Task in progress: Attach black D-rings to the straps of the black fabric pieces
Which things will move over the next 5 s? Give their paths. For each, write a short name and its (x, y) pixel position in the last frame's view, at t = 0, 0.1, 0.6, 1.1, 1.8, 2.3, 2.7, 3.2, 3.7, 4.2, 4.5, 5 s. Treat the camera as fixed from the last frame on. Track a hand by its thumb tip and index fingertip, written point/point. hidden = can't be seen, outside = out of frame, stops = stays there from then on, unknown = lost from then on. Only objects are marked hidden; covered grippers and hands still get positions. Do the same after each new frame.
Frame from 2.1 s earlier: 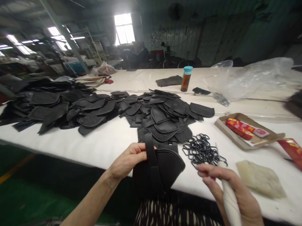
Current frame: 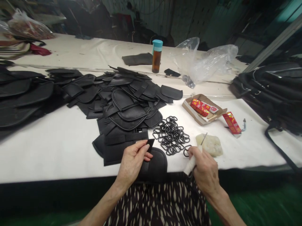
black fabric piece with strap: (151, 166) (151, 166) (148, 168) (146, 169) (146, 169) (145, 170) (148, 171) (154, 171) (139, 162) (140, 172) (142, 153) (142, 155)
white-handled awl: (193, 161) (192, 162) (166, 147) (167, 143) (170, 144) (169, 146) (164, 161) (174, 156) (150, 201) (154, 212) (159, 203) (170, 191)
black D-ring: (187, 151) (182, 153) (157, 142) (154, 144) (152, 148) (152, 152) (149, 152) hidden hidden hidden hidden (142, 180)
left hand: (149, 145)/(148, 141) (150, 145)/(150, 141) (150, 147)/(155, 145) (150, 148)/(156, 154) (149, 151)/(157, 153) (149, 154)/(158, 147) (150, 152)/(151, 148) (151, 155)/(149, 153) (143, 155)/(151, 164) (147, 170)/(150, 176) (149, 158)/(151, 159) (146, 167)/(147, 163)
right hand: (196, 155)/(188, 154) (187, 152)/(184, 151) (161, 140)/(159, 141) (159, 142)/(158, 143) (156, 146)/(161, 143) (156, 147)/(161, 144) (153, 154)/(159, 153) (159, 149)/(165, 149) (145, 188)/(140, 201) (149, 199)/(148, 218) (152, 195)/(146, 206) (155, 183)/(150, 191)

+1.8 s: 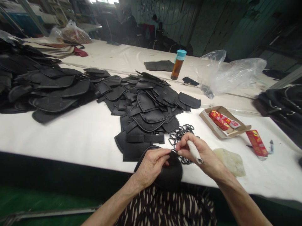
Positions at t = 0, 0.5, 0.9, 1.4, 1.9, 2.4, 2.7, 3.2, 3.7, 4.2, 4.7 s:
black fabric piece with strap: (166, 171) (166, 172) (168, 173) (174, 174) (160, 163) (161, 173) (165, 154) (166, 156) (163, 197) (166, 158) (165, 158)
white-handled awl: (193, 151) (192, 152) (185, 167) (196, 164) (175, 203) (178, 215) (184, 207) (197, 198) (193, 191) (190, 186) (185, 180)
black D-ring: (174, 151) (173, 155) (169, 155) hidden hidden hidden hidden (167, 180) (164, 225) hidden hidden
left hand: (169, 154)/(176, 157) (169, 157)/(178, 151) (170, 155)/(171, 151) (172, 158)/(169, 156) (162, 156)/(171, 167) (165, 172)/(170, 179) (171, 161)/(172, 163) (170, 169)/(170, 166) (166, 204)/(172, 208) (172, 161)/(171, 165) (171, 161)/(178, 167)
right hand: (178, 150)/(184, 148) (179, 152)/(184, 150) (174, 157)/(179, 158) (180, 153)/(186, 155) (170, 189)/(164, 200) (175, 201)/(170, 219) (178, 198)/(169, 207) (179, 186)/(177, 193) unknown

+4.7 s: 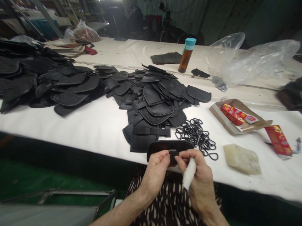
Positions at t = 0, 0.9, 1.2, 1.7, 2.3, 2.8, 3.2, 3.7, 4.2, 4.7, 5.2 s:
white-handled awl: (190, 172) (186, 170) (187, 170) (185, 171) (192, 155) (195, 162) (197, 159) (195, 154) (195, 154) (198, 173) (178, 181)
black D-ring: hidden hidden hidden hidden (166, 171) (166, 168) (167, 168) (168, 162) (168, 162) stops
left hand: (176, 152)/(182, 159) (175, 155)/(177, 164) (175, 156)/(178, 164) (174, 154)/(177, 165) (169, 155)/(174, 164) (168, 152)/(174, 161) (168, 152)/(172, 158) (169, 149)/(174, 155) (168, 148)/(172, 153) (168, 148)/(172, 153) (168, 151)/(170, 155)
right hand: (178, 158)/(180, 158) (178, 157)/(179, 159) (178, 158)/(179, 160) (178, 159)/(178, 162) (182, 147)/(185, 147) (181, 147)/(186, 150) (182, 145)/(188, 148) (180, 142)/(186, 143) (181, 143)/(186, 144) (184, 157)/(184, 158) (173, 164)/(169, 164)

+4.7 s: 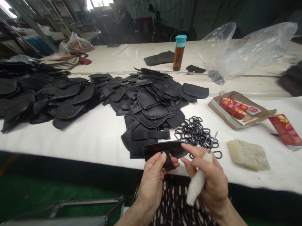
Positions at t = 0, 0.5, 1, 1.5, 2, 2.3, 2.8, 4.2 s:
black fabric piece with strap: (165, 150) (165, 151) (165, 151) (168, 145) (166, 140) (166, 141) (168, 141) (167, 146)
white-handled awl: (199, 177) (179, 187) (176, 187) (285, 199) outside outside (298, 171) (203, 162)
black D-ring: (168, 167) (169, 165) (169, 162) (170, 160) (168, 153) (168, 154) (170, 154) hidden
left hand: (166, 152)/(171, 157) (167, 155)/(170, 159) (167, 156)/(170, 162) (171, 148)/(173, 152) (168, 145)/(169, 145) (168, 146)/(169, 145) (171, 148)/(172, 146) (169, 149)/(174, 151)
right hand: (184, 161)/(183, 162) (172, 170)/(168, 170) (172, 171)/(168, 170) (282, 212)/(236, 165) (285, 160)/(288, 172) (270, 153)/(277, 166) (264, 150)/(271, 164) (185, 151)/(188, 157)

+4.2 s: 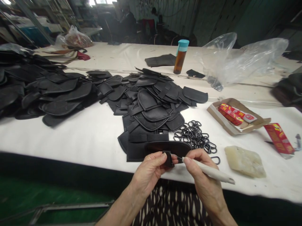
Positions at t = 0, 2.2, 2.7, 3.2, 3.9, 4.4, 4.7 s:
black fabric piece with strap: (141, 144) (141, 144) (148, 143) (161, 168) (172, 176) (170, 178) (169, 178)
white-handled awl: (205, 169) hidden (230, 185) (200, 167) (197, 159) (181, 163) (179, 165)
black D-ring: hidden hidden hidden (195, 158) (188, 153) (176, 153) (173, 153)
left hand: (170, 154)/(174, 156) (106, 100)/(112, 99) (154, 138)/(161, 140) (170, 143)/(169, 149) (177, 153)/(179, 161) (174, 153)/(181, 153) (175, 157)/(180, 149)

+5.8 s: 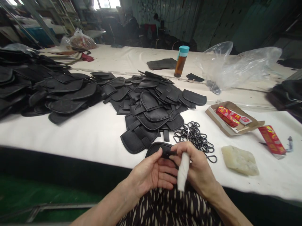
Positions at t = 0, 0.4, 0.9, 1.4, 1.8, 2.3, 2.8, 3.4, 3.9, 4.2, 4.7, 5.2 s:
black fabric piece with strap: (163, 154) (164, 157) (163, 160) (163, 161) (163, 162) (164, 162) (166, 164) (166, 161) (168, 159) (169, 156) (165, 151) (166, 150)
white-handled awl: (184, 168) (172, 194) (177, 179) (176, 178) (176, 177) (190, 168) (191, 172) (192, 167) (253, 184) outside (298, 187) (280, 177)
black D-ring: hidden hidden hidden hidden hidden (165, 178) (164, 183) (166, 175) (165, 171) (167, 168) (166, 163) (167, 163)
left hand: (164, 149)/(173, 166) (167, 155)/(170, 161) (165, 158)/(169, 169) (170, 165)/(174, 176) (169, 165)/(174, 173) (167, 162)/(173, 169) (167, 164)/(171, 170) (167, 160)/(172, 167) (167, 156)/(170, 161) (167, 156)/(171, 158) (167, 155)/(170, 154) (166, 155)/(172, 155)
right hand: (176, 155)/(177, 157) (170, 176)/(164, 185) (172, 170)/(175, 172) (175, 170)/(176, 172) (174, 168)/(176, 171) (181, 160)/(186, 159) (180, 158)/(186, 161) (180, 154)/(186, 156) (224, 168)/(221, 159) (264, 169)/(262, 169) (266, 162)/(267, 174) (258, 158)/(260, 170)

